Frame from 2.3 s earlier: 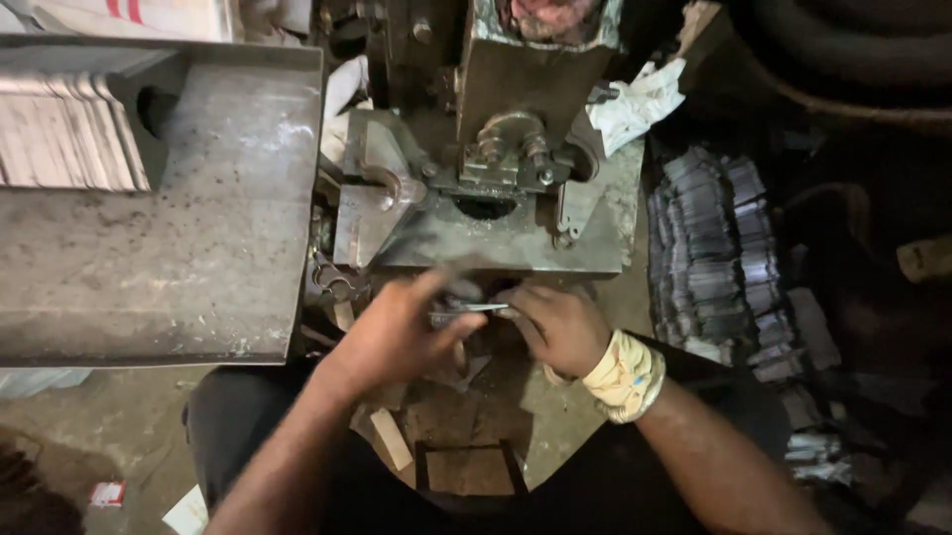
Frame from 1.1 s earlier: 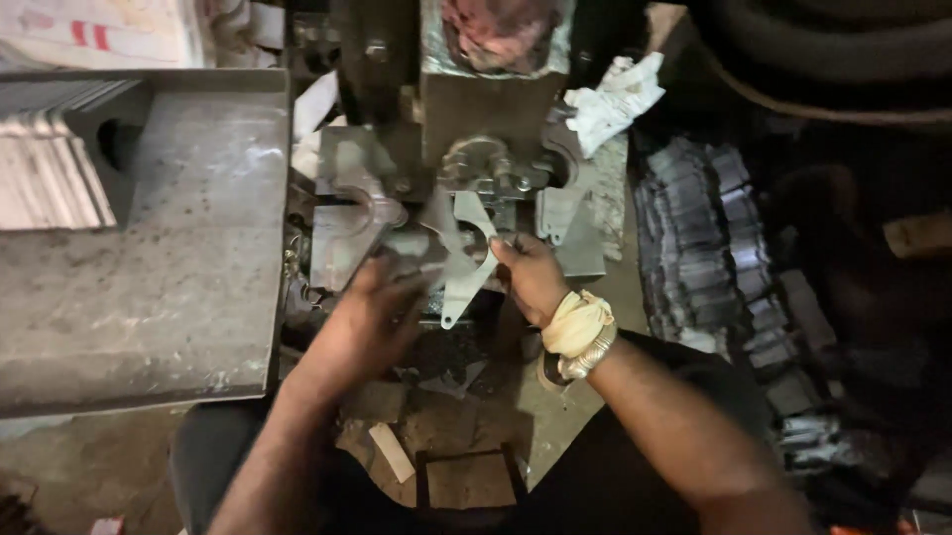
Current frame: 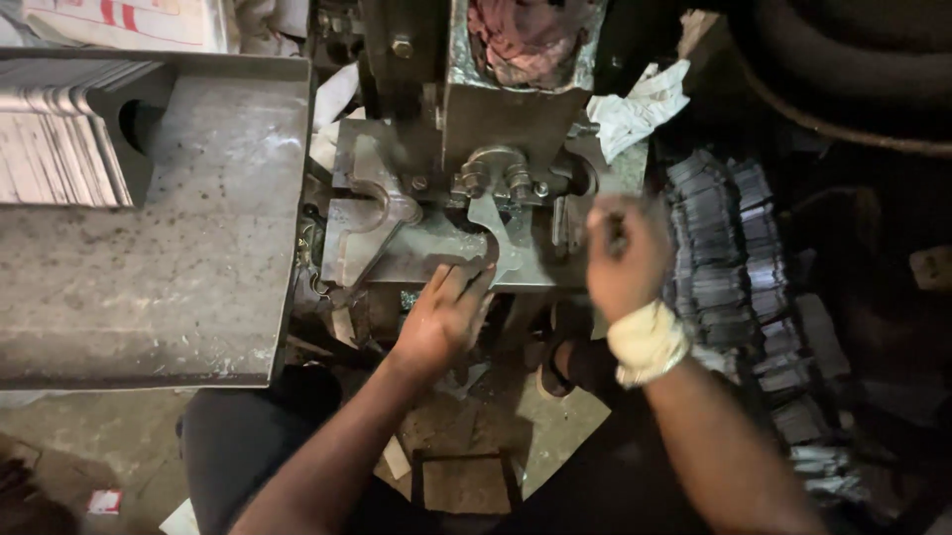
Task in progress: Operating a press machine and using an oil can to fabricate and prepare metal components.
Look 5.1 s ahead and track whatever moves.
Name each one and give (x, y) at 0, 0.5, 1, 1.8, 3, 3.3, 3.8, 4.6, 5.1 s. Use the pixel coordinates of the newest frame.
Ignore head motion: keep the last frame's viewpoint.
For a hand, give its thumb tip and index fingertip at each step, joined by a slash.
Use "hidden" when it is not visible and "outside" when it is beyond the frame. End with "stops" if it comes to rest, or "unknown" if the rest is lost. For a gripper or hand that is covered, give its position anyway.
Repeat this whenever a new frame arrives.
flat notched metal plate: (500, 250) (466, 308) (491, 257) (567, 272) (590, 194) (590, 194) hidden hidden hidden
flat notched metal plate: (393, 208) (393, 208) (393, 208) (488, 245) (499, 244) (484, 314) (492, 262) (510, 269) (620, 213)
flat notched metal plate: hidden hidden hidden (391, 204) (391, 204) (391, 204) (391, 204) (464, 252) (503, 241)
left hand: (488, 300)/(490, 265) (443, 301)/(439, 252) (378, 250)/(375, 215) (478, 303)/(486, 269) (488, 307)/(495, 276) (483, 326)/(491, 289) (371, 276)/(368, 239) (456, 312)/(460, 276) (495, 303)/(499, 266)
right hand: (589, 215)/(594, 203) (506, 311)/(500, 299) (503, 229)/(490, 242) (585, 263)/(586, 255) (647, 179)/(650, 168) (507, 327)/(503, 283) (518, 254)/(511, 250) (542, 260)/(539, 265) (647, 190)/(642, 187)

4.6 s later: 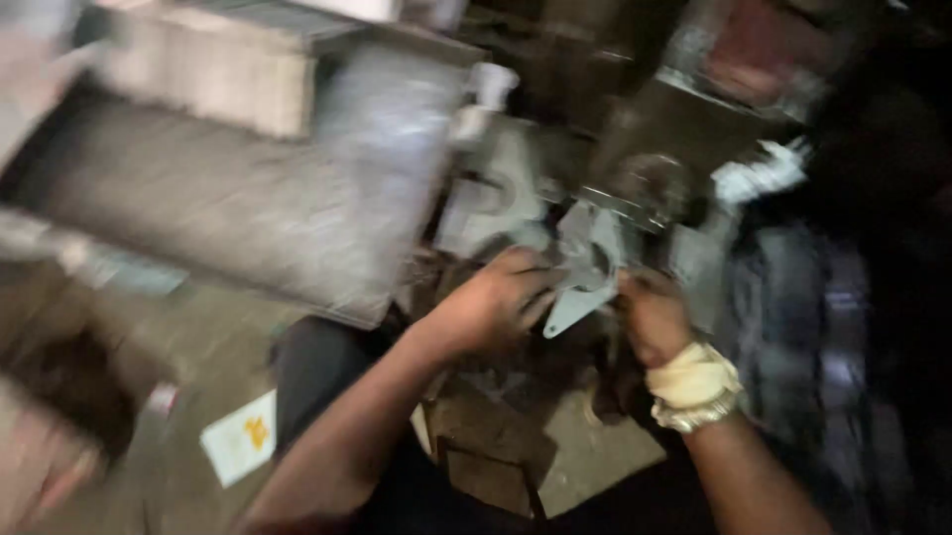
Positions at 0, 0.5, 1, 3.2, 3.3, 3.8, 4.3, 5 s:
flat notched metal plate: (592, 279) (719, 254) (701, 229) hidden hidden hidden hidden hidden
flat notched metal plate: (565, 250) (599, 250) (603, 250) hidden hidden (742, 243) (682, 235) (700, 231)
flat notched metal plate: hidden (511, 193) (511, 193) (511, 193) (511, 193) (601, 244) (600, 242) (564, 296)
left hand: (552, 299)/(565, 268) (581, 304)/(594, 271) (577, 303)/(595, 267) (509, 254)/(521, 208) (514, 271)/(525, 244) (579, 297)/(591, 270) (559, 300)/(588, 263) (564, 317)/(570, 278)
right hand: (628, 278)/(622, 283) (754, 238)/(748, 235) (722, 235)/(724, 226) (660, 211)/(666, 230) (733, 234)/(736, 256) (776, 234)/(771, 234) (703, 195)/(710, 194) (584, 323)/(576, 296)

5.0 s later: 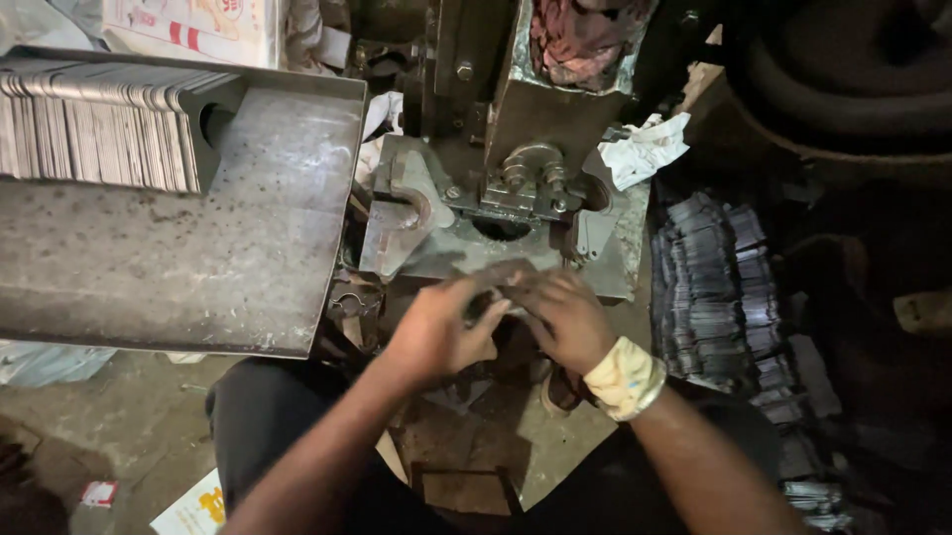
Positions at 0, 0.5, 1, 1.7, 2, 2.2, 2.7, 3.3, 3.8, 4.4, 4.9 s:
flat notched metal plate: (498, 294) (516, 262) (520, 258) (613, 219) (620, 208) (620, 208) (620, 208) (620, 208) hidden hidden hidden
flat notched metal plate: (425, 214) (425, 214) (458, 228) (521, 247) (524, 247) (525, 244) (528, 293) (517, 264) (562, 289) (614, 218) (627, 221)
flat notched metal plate: hidden hidden hidden (436, 205) (436, 205) (436, 205) (436, 205) (442, 201) (529, 250) stops
left hand: (502, 313)/(502, 277) (419, 247)/(420, 217) (442, 267)/(455, 231) (509, 292)/(516, 265) (515, 292)/(519, 261) (517, 294)/(524, 265) (447, 255)/(435, 213) (422, 257)/(430, 211) (503, 306)/(511, 271) (511, 300)/(522, 268) (515, 309)/(525, 276)
right hand: (525, 316)/(512, 292) (528, 235)/(516, 245) (538, 248)/(530, 252) (629, 188)/(628, 185) (641, 201)/(648, 193) (554, 280)/(550, 245) (535, 277)/(527, 284) (530, 238)/(519, 245) (579, 275)/(577, 269) (626, 185)/(632, 179) (538, 295)/(529, 253)

